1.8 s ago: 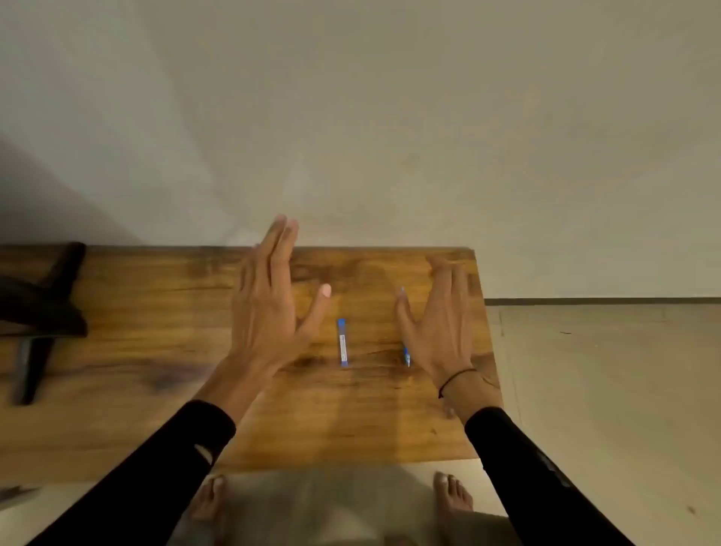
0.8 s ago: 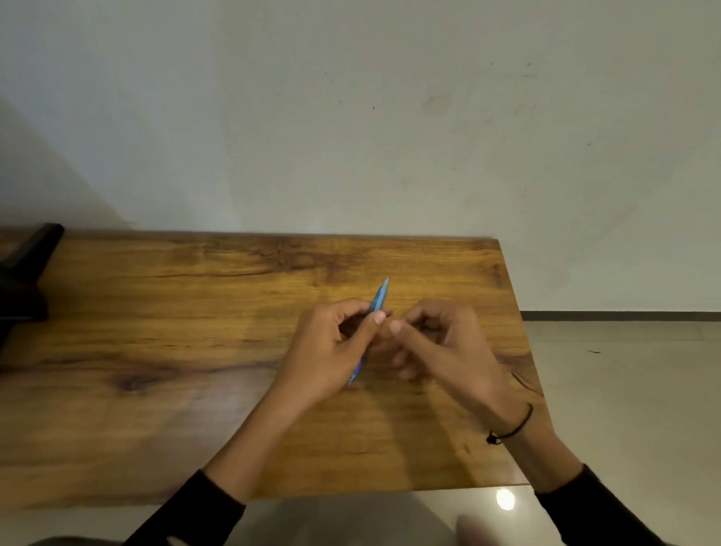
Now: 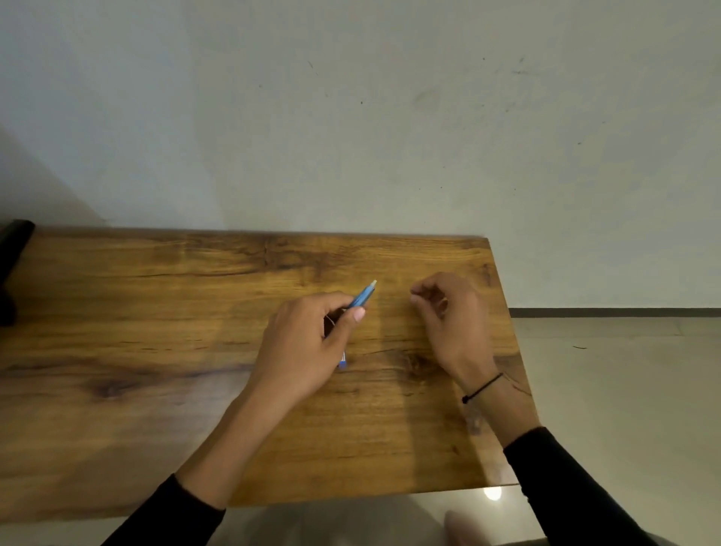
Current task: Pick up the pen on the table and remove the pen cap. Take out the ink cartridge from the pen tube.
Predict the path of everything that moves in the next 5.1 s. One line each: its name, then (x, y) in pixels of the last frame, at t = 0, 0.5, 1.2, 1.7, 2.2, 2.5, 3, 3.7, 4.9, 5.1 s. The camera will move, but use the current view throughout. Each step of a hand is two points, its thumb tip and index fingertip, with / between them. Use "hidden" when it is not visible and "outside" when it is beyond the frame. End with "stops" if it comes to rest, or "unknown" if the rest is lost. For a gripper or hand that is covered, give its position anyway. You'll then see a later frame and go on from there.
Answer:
blue mechanical pencil: (348, 312) (351, 316) (370, 333) (376, 329) (401, 335) (396, 337) (386, 349) stops
translucent purple lead case: (341, 359) (341, 359) (341, 359) (341, 359) (341, 341) (336, 337) (359, 327) (332, 325) (331, 291) (324, 291)
small blue lead case cap: hidden hidden hidden hidden (339, 316) (339, 318) (372, 314) hidden (341, 327) (341, 327)
left hand: (360, 302)/(369, 302) (361, 308)/(368, 309) (384, 330)/(380, 325) (372, 305)/(366, 306) (358, 317)/(330, 331) (344, 324)/(325, 338) (364, 339)/(359, 340) (339, 328)/(336, 331) (208, 242)/(327, 241) (212, 247)/(342, 240)
right hand: (413, 297)/(413, 293) (427, 289)/(433, 269) (432, 319)/(445, 330) (373, 353)/(389, 354) (396, 348)/(415, 344) (387, 353)/(415, 340) (383, 314)/(377, 306) (375, 296)/(373, 297) (367, 272)/(355, 265) (359, 265)/(347, 264)

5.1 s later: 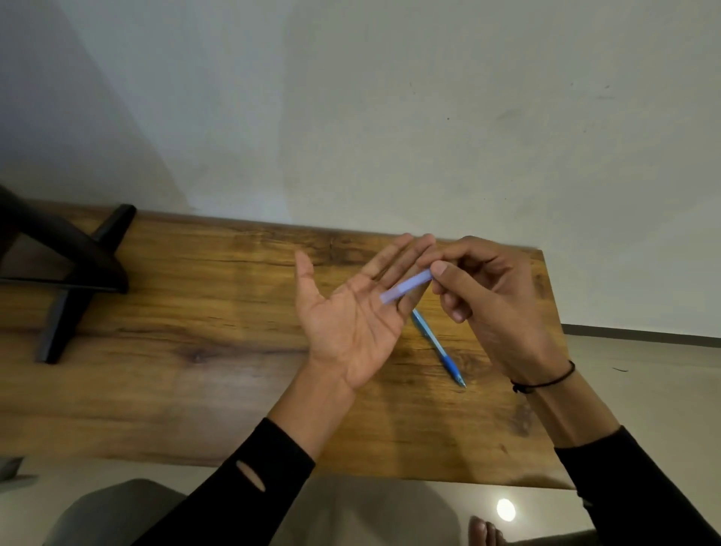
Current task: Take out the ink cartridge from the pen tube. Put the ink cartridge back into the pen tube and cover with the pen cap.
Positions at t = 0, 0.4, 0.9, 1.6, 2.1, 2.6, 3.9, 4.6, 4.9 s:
blue mechanical pencil: (438, 347) (438, 347) (438, 347) hidden hidden hidden (433, 315) (434, 307) (432, 303)
translucent purple lead case: (407, 286) (404, 289) (453, 241) (378, 334) hidden hidden hidden hidden hidden
left hand: (308, 239)/(415, 242) (309, 242)/(413, 243) (297, 242)/(401, 239) (264, 231)/(371, 222) (309, 242)/(408, 249) (320, 246)/(418, 256) (448, 309)/(438, 309) (446, 305)/(434, 300) (443, 303)/(436, 300)
right hand: (436, 265)/(427, 263) (433, 267)/(420, 259) (486, 242)/(474, 236) (391, 336)/(394, 328) (379, 308)/(371, 299) (384, 317)/(379, 310) (481, 239)/(475, 242) (467, 255)/(471, 253) (457, 262)/(459, 257)

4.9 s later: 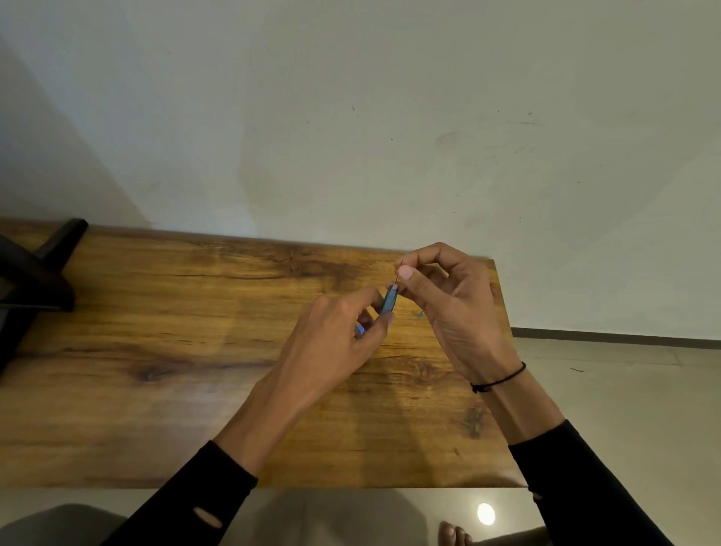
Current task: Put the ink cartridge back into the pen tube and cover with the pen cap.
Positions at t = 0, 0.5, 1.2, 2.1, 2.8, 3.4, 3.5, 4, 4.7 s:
blue mechanical pencil: (384, 312) (384, 300) (385, 301) (386, 309) (383, 305) (381, 304) (381, 303) (383, 308) (439, 239)
small clear pencil cap: (419, 314) (419, 314) (419, 314) (419, 314) (414, 297) (408, 277) (404, 280) (404, 290) (469, 171)
tiny white pencil eraser: (438, 336) (438, 336) hidden (407, 286) (403, 281) (401, 282) (401, 281) hidden hidden
left hand: (393, 312)/(387, 309) (389, 300)/(385, 304) (391, 301)/(384, 306) (395, 305)/(389, 300) (389, 299)/(382, 300) (386, 299)/(381, 294) (384, 300)/(381, 293) (385, 304)/(382, 297) (426, 281)/(401, 271)
right hand: (403, 273)/(404, 268) (449, 278)/(444, 276) (448, 331)/(448, 328) (407, 286)/(412, 281) (428, 303)/(420, 280) (410, 277)/(410, 272) (408, 283)/(405, 276) (409, 291)/(406, 284) (452, 202)/(437, 211)

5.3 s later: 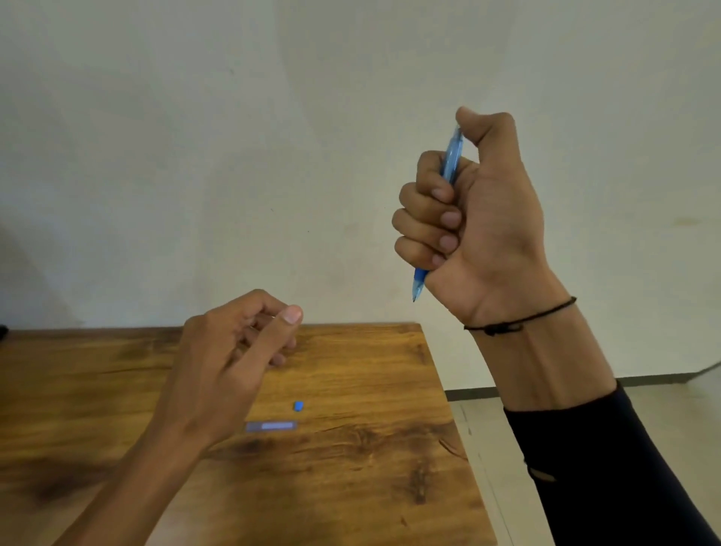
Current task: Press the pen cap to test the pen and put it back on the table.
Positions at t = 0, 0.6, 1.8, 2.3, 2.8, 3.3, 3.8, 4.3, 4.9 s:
blue mechanical pencil: (438, 212) (410, 215) (395, 221) (394, 220) (392, 221) (392, 224) (366, 359) (350, 394) (329, 402)
translucent purple lead case: (272, 426) (272, 426) (272, 426) (272, 426) (272, 426) (272, 426) (272, 426) (272, 426) (256, 434)
small clear pencil cap: (460, 128) (433, 132) (419, 140) (418, 141) (418, 142) (413, 149) (360, 317) (342, 357) (323, 361)
left hand: (282, 304)/(298, 323) (278, 300)/(292, 317) (282, 304)/(290, 318) (270, 292)/(284, 322) (271, 293)/(285, 323) (290, 317)/(293, 318) (281, 330)/(280, 344) (276, 340)/(273, 351) (256, 326)/(252, 341)
right hand: (457, 120)/(464, 192) (432, 121)/(433, 195) (419, 130)/(422, 200) (419, 131)/(418, 203) (420, 134)/(419, 202) (414, 144)/(394, 193) (357, 326)/(367, 330) (343, 364)/(361, 362) (256, 432)/(277, 423)

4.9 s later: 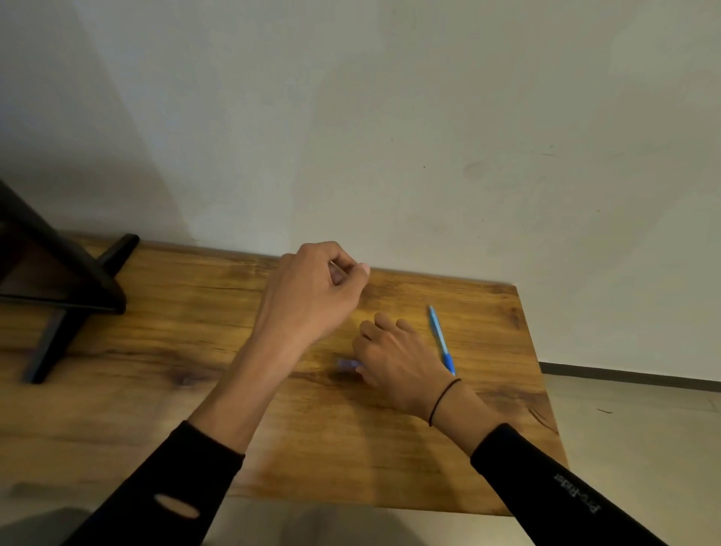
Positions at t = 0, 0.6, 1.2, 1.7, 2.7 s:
translucent purple lead case: (353, 366) (363, 301) (365, 305) (381, 310) (390, 345)
small blue lead case cap: (389, 347) (389, 347) hidden hidden (387, 325)
left hand: (365, 262)/(359, 277) (362, 280)/(374, 284) (363, 293)/(377, 299) (380, 309)/(390, 313) (361, 312)/(365, 310)
right hand: (349, 364)/(366, 359) (374, 304)/(375, 306) (398, 289)/(394, 287) (386, 296)/(384, 294) (380, 367)/(384, 315)

